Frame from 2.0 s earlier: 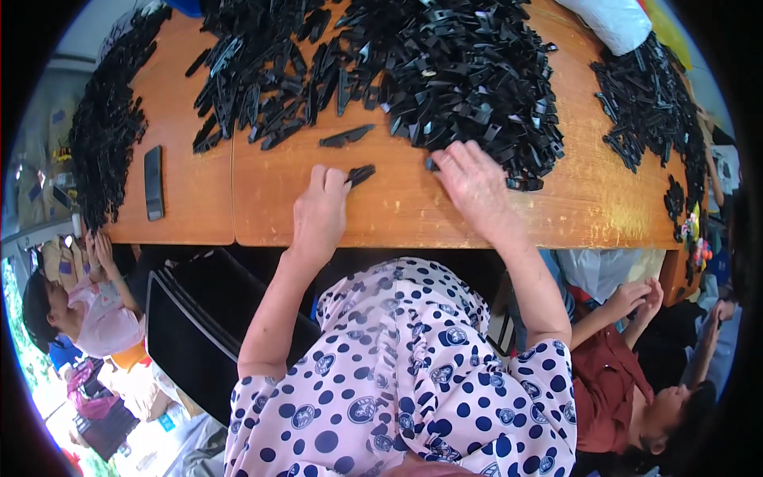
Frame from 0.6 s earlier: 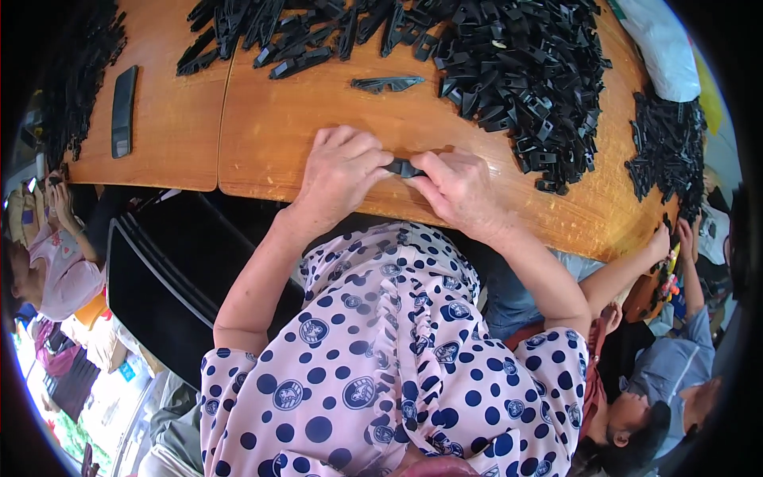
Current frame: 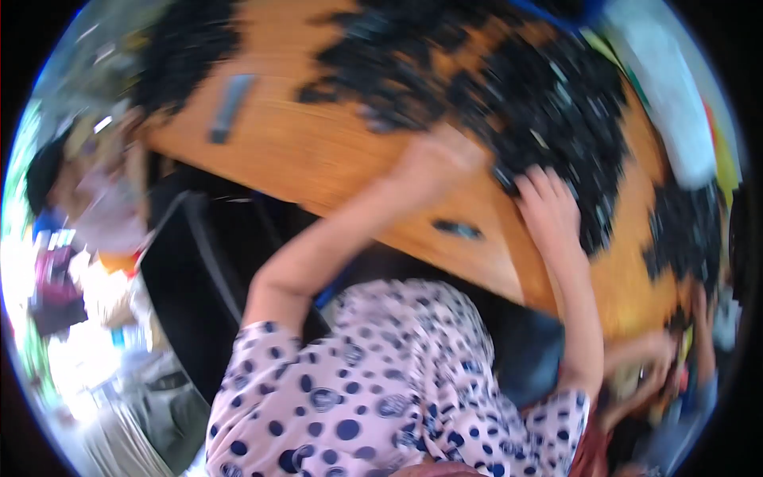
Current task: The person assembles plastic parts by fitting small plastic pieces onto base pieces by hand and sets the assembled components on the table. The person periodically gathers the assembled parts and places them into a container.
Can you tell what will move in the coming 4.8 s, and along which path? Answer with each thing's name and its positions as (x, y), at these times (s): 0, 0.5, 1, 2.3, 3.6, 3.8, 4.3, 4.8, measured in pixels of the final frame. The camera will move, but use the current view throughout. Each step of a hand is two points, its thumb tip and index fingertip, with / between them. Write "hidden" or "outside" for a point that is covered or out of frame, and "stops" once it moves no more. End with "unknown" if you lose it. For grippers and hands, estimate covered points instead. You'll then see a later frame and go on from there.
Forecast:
black plastic base piece: (458, 229) (458, 229) (458, 229) (458, 229) (458, 229) (458, 229) (458, 229) (420, 240)
black plastic base piece: (473, 184) (479, 197) (456, 199) (494, 238) (494, 238) (494, 238) (494, 238) hidden
black plastic base piece: hidden hidden hidden (482, 136) (462, 196) (464, 198) (458, 198) hidden
small black plastic clip: hidden hidden hidden (510, 160) (478, 198) (476, 200) hidden hidden
left hand: (461, 168)/(469, 160) (475, 199)/(473, 186) (439, 206)/(440, 192) (478, 146)/(473, 127) (443, 198)/(443, 188) (444, 199)/(444, 189) (437, 205)/(437, 190) (408, 246)/(417, 225)
right hand: (526, 201)/(523, 180) (509, 212)/(511, 196) (498, 210)/(506, 199) (525, 186)/(525, 182) (481, 207)/(487, 193) (482, 211)/(490, 198) (476, 211)/(487, 196) (441, 245)/(437, 228)

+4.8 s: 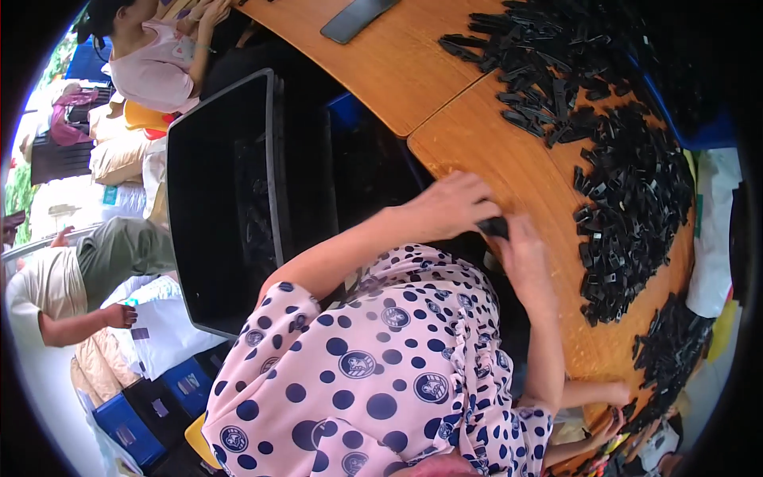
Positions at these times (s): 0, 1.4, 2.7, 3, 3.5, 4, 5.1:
black plastic base piece: hidden (525, 181) (519, 193) (521, 193) (526, 200) stops
small black plastic clip: hidden (604, 217) (522, 209) (518, 201) (533, 212) hidden hidden
left hand: (473, 226)/(492, 211) (495, 178)/(504, 168) (492, 191)/(496, 182) (492, 191)/(496, 181) (496, 195)/(499, 187) (494, 190)/(499, 180) (508, 172)/(515, 162)
right hand: (500, 238)/(504, 221) (595, 217)/(607, 217) (524, 221)/(532, 214) (520, 208)/(529, 201) (533, 220)/(542, 213) (519, 213)/(531, 206) (546, 209)/(557, 197)

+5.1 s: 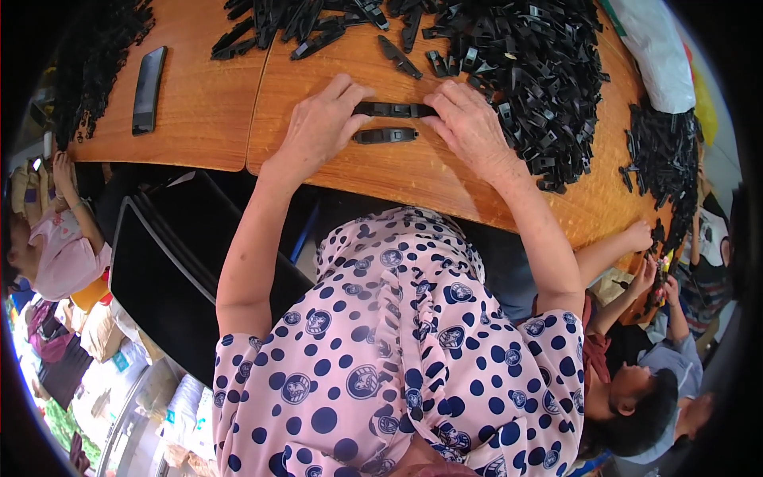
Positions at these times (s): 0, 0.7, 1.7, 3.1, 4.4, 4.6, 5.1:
black plastic base piece: (399, 57) (399, 57) hidden (374, 71) (358, 115) stops
black plastic base piece: (411, 30) (411, 30) (411, 30) (411, 30) (396, 62) (421, 80) (414, 91)
left hand: (363, 114)/(363, 98) (368, 124)/(366, 113) (382, 87)/(382, 73) (369, 83)/(366, 70) (399, 65)/(386, 46) (415, 91)/(401, 70) (388, 97)/(381, 85)
right hand: (430, 118)/(431, 99) (412, 131)/(416, 118) (443, 89)/(439, 82) (399, 91)/(414, 82) (442, 99)/(453, 87) (455, 110)/(462, 98) (443, 100)/(447, 87)

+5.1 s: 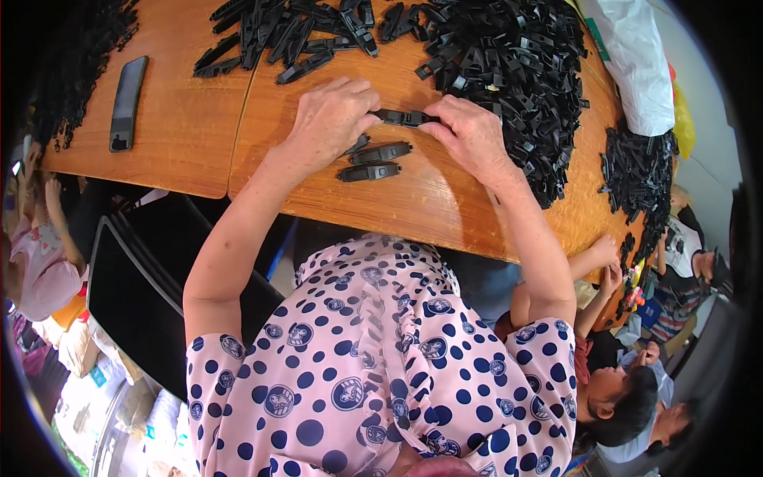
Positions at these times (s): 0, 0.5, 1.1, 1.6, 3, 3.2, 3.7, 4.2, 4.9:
black plastic base piece: (381, 153) (381, 153) (381, 153) (381, 153) (392, 145) (357, 163) hidden hidden hidden
black plastic base piece: (355, 145) (355, 145) (355, 145) (355, 145) (376, 142) (337, 165) hidden hidden hidden
black plastic base piece: (399, 117) (391, 115) (393, 109) (393, 109) (449, 119) (386, 131) hidden hidden hidden
black plastic base piece: hidden hidden (382, 47) (394, 85) hidden hidden hidden hidden hidden
black plastic base piece: hidden hidden hidden hidden hidden hidden (326, 57) (334, 73) (361, 148)
small black plastic clip: hidden hidden hidden hidden (422, 78) (422, 78) (422, 78) (409, 105) (390, 147)
left hand: (373, 122)/(367, 110) (367, 116)/(370, 103) (369, 54)/(365, 38) (367, 77)/(381, 64) (375, 162)/(391, 120) (351, 174)/(364, 141) (230, 225)/(217, 203) (319, 81)/(312, 69) (341, 148)/(343, 134)
right hand: (426, 127)/(431, 114) (412, 118)/(422, 107) (419, 81)/(408, 62) (417, 92)/(414, 80) (453, 138)/(466, 132) (398, 146)/(406, 135) (270, 192)/(274, 170) (412, 74)/(410, 56) (394, 147)/(394, 130)

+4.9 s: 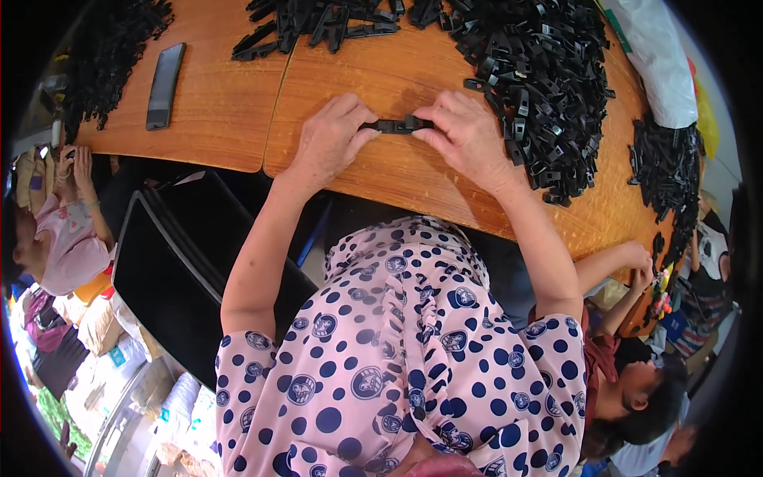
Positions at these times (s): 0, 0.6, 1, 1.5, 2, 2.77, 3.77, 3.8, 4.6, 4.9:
black plastic base piece: (387, 125) (391, 124) (394, 152) stops
black plastic base piece: hidden (371, 31) (377, 35) (390, 83) (405, 93) (402, 131) stops
black plastic base piece: hidden hidden hidden (338, 54) (338, 54) (338, 54) (407, 90) (406, 91) (406, 114) (406, 114)
small black plastic clip: hidden (473, 84) (460, 90) (445, 98) (425, 94) hidden hidden hidden hidden hidden
left hand: (371, 133)/(372, 118) (376, 129)/(374, 117) (374, 39)/(365, 26) (381, 74)/(392, 62) (384, 94)/(382, 80) (369, 116)/(363, 102) (380, 94)/(377, 81) (380, 94)/(378, 81) (359, 54)/(360, 36) (364, 25)/(358, 12)
right hand: (423, 132)/(423, 115) (410, 129)/(412, 115) (465, 90)/(455, 75) (444, 107)/(445, 89) (428, 103)/(435, 90) (488, 100)/(494, 90) (446, 109)/(448, 92) (442, 105)/(445, 88) (481, 79)/(476, 68) (477, 67)/(476, 65)

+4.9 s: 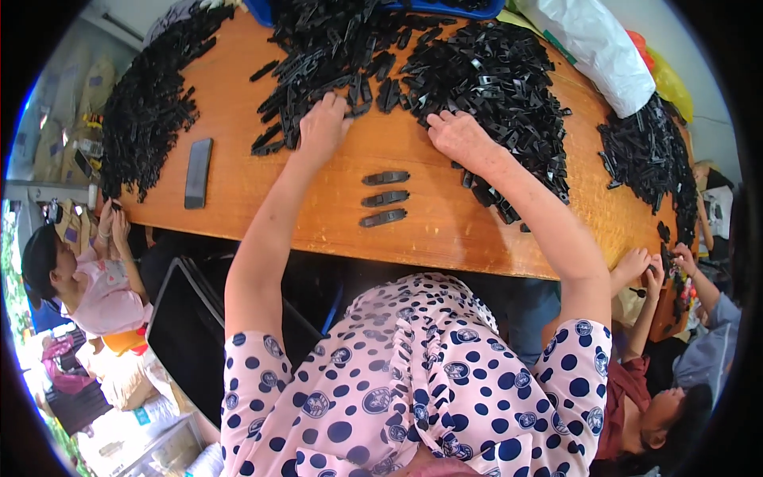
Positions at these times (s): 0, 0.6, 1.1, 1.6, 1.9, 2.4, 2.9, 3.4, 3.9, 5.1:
black plastic base piece: (355, 110) (375, 140) (399, 172) (409, 166) (406, 172) (401, 168) (389, 176) stops
black plastic base piece: hidden hidden hidden hidden hidden hidden (385, 97) (382, 118) (372, 119) (373, 119)
black plastic base piece: hidden hidden hidden hidden hidden hidden (395, 98) (386, 135) (377, 137) (371, 142)
small black plastic clip: hidden (430, 151) (427, 153) (432, 158) (424, 175) hidden hidden hidden hidden hidden
left hand: (351, 119)/(344, 108) (361, 136)/(369, 126) (380, 170)/(378, 163) (392, 171)/(391, 162) (391, 178)/(389, 168) (388, 175)/(387, 167) (381, 128)/(375, 115) (373, 140)/(375, 133) (362, 145)/(360, 133) (366, 152)/(362, 140)
right hand: (444, 136)/(444, 135) (412, 183)/(418, 172) (414, 183)/(420, 174) (430, 167)/(437, 159) (428, 182)/(433, 171) (413, 182)/(422, 171) (435, 134)/(431, 126) (436, 128)/(434, 122) (414, 135)/(411, 125) (408, 176)/(413, 164)

